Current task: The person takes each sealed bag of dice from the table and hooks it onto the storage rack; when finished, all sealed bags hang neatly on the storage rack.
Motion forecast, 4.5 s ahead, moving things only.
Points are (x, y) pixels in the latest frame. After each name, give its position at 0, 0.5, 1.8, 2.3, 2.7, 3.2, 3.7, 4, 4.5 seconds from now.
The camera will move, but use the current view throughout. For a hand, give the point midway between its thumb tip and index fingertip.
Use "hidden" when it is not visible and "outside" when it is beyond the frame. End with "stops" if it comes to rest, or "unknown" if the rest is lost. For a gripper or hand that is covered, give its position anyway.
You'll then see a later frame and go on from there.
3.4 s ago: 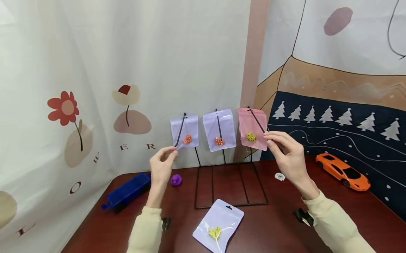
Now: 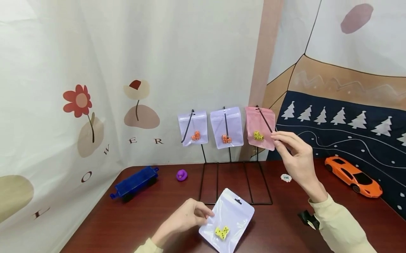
lavender bag of yellow dice: (226, 221) (223, 194) (184, 162) (187, 160) (189, 154) (191, 146) (192, 137) (192, 135) (191, 133)
left hand: (204, 221) (201, 200) (166, 174) (168, 172) (171, 166) (174, 157) (176, 148) (177, 144) (177, 143)

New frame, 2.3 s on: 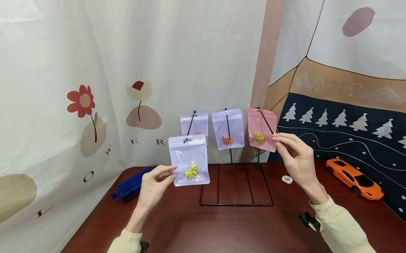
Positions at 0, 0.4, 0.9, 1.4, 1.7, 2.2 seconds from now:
lavender bag of yellow dice: (189, 160) (191, 154) (193, 146) (194, 138) (195, 135) (194, 134)
left hand: (170, 172) (174, 167) (177, 158) (178, 148) (179, 145) (179, 143)

